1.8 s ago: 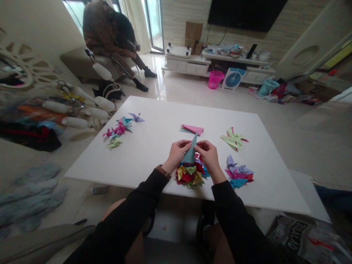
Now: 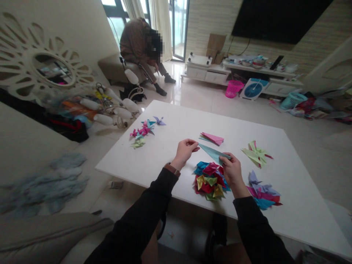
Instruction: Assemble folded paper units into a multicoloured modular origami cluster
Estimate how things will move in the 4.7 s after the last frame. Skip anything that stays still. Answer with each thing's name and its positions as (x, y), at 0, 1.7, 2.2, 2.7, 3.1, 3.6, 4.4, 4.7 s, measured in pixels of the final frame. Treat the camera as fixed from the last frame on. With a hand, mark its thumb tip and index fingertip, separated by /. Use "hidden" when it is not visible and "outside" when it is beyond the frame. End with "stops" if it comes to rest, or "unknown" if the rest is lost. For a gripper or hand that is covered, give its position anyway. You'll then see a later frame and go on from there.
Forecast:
teal folded paper triangle: (213, 153) (214, 136) stops
magenta paper crane: (144, 131) (144, 131) (144, 131) (172, 143) (211, 160) (224, 155) (224, 150) (223, 149)
left hand: (200, 142)/(195, 144) (183, 135)/(183, 132) (164, 128)/(162, 123) (159, 129)/(157, 126) (190, 144)/(192, 143) (217, 157)/(217, 159) (220, 149)/(217, 152) (219, 148)/(216, 151)
right hand: (219, 157)/(222, 155) (190, 134)/(192, 132) unknown

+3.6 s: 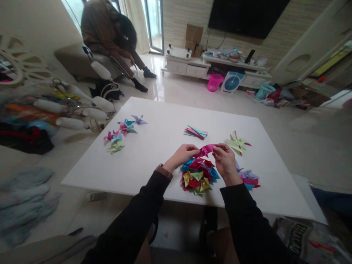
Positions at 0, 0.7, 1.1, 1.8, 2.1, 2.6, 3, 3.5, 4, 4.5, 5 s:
left hand: (201, 152)/(201, 154) (203, 144)/(200, 147) (202, 143)/(200, 147) (205, 146)/(200, 145) (206, 147)/(200, 145) (205, 148)/(199, 145) (204, 148)/(199, 145) (204, 148)/(199, 146) (203, 147)/(199, 146) (198, 147)/(194, 143) (201, 152)/(199, 144)
right hand: (213, 148)/(218, 147) (212, 150)/(214, 144) (207, 151)/(207, 145) (206, 149)/(206, 147) (206, 151)/(205, 147) (206, 150)/(205, 147) (206, 150)/(206, 147) (206, 150)/(206, 147) (205, 151)/(206, 147) (208, 154)/(206, 147) (205, 155)/(201, 150)

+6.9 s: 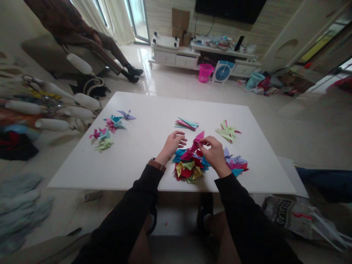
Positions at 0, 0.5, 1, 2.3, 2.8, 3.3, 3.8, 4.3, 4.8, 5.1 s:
magenta paper crane: (198, 141) (223, 157) (230, 160) (233, 162) stops
light green paper crane: (103, 146) (103, 146) (103, 146) (100, 145) (163, 133) (191, 131) (203, 131) (202, 134) (198, 135) (197, 132)
left hand: (185, 137)/(185, 135) (186, 139)/(187, 137) (188, 140)/(188, 137) (124, 144)/(112, 141) (168, 141)/(165, 130) (193, 147)/(200, 137) (195, 152)/(206, 144) (187, 140)/(188, 136) (196, 140)/(193, 136) (195, 138)/(192, 135)
right hand: (200, 143)/(199, 144) (224, 160)/(223, 160) (234, 163)/(231, 163) (193, 149)/(193, 151) (194, 145)/(192, 144) (206, 137)/(204, 136) (206, 135)/(206, 132) (203, 135)/(203, 136) (198, 139)/(198, 139) (201, 142)/(197, 138)

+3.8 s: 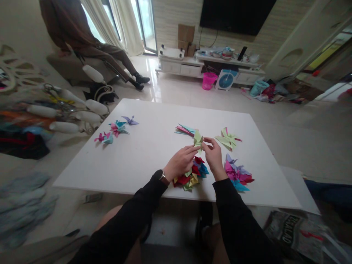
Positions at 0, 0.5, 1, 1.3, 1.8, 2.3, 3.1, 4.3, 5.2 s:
light green paper crane: (198, 139) (196, 142) (192, 142) (192, 140) (191, 141) (191, 143) (192, 141) (192, 144) (190, 146)
left hand: (191, 159)/(203, 152) (184, 147)/(185, 143) (193, 147)/(190, 143) (192, 146)/(189, 142) (192, 146)/(189, 142) (192, 148)/(190, 142) (192, 145)/(188, 142) (193, 146)/(191, 145) (193, 148)/(190, 146)
right hand: (202, 143)/(203, 139) (199, 143)/(200, 143) (195, 146)/(195, 146) (197, 149)/(194, 145) (196, 147)/(192, 143) (195, 147)/(193, 144) (196, 148)/(195, 143) (196, 144)/(198, 143) (193, 146)/(197, 140)

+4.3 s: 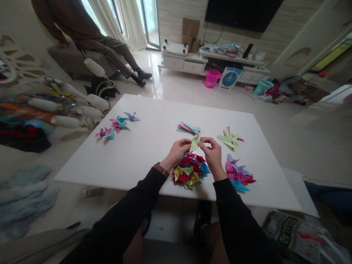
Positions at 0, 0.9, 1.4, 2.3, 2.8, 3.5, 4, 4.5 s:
light green paper crane: (195, 143) (193, 144) (194, 144) (192, 143) (202, 144) (225, 164) (228, 166) (228, 166)
left hand: (195, 145)/(194, 144) (195, 147)/(192, 144) (196, 146)/(193, 145) (195, 146)/(192, 144) (187, 148)/(187, 142) (184, 146)/(185, 144) (166, 141)/(165, 138) (114, 136)/(110, 133)
right hand: (199, 142)/(200, 142) (196, 144)/(200, 138) (198, 144)/(200, 139) (199, 143)/(200, 143) (210, 145)/(210, 146) (231, 164)/(232, 165) (232, 161)/(233, 157) (211, 151)/(211, 148)

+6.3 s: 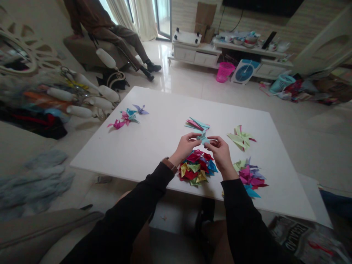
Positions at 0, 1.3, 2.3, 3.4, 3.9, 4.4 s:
light blue paper crane: (203, 139) (202, 143) (203, 142) (217, 145) (238, 175) (240, 177)
left hand: (203, 142)/(202, 136) (202, 144)/(201, 138) (202, 140)/(197, 135) (192, 137)/(192, 137) (193, 138)/(193, 138) (176, 135)/(177, 134)
right hand: (204, 143)/(208, 139) (205, 141)/(206, 140) (208, 142)/(206, 137) (220, 148)/(220, 150) (243, 177)/(242, 178) (239, 167)/(238, 162)

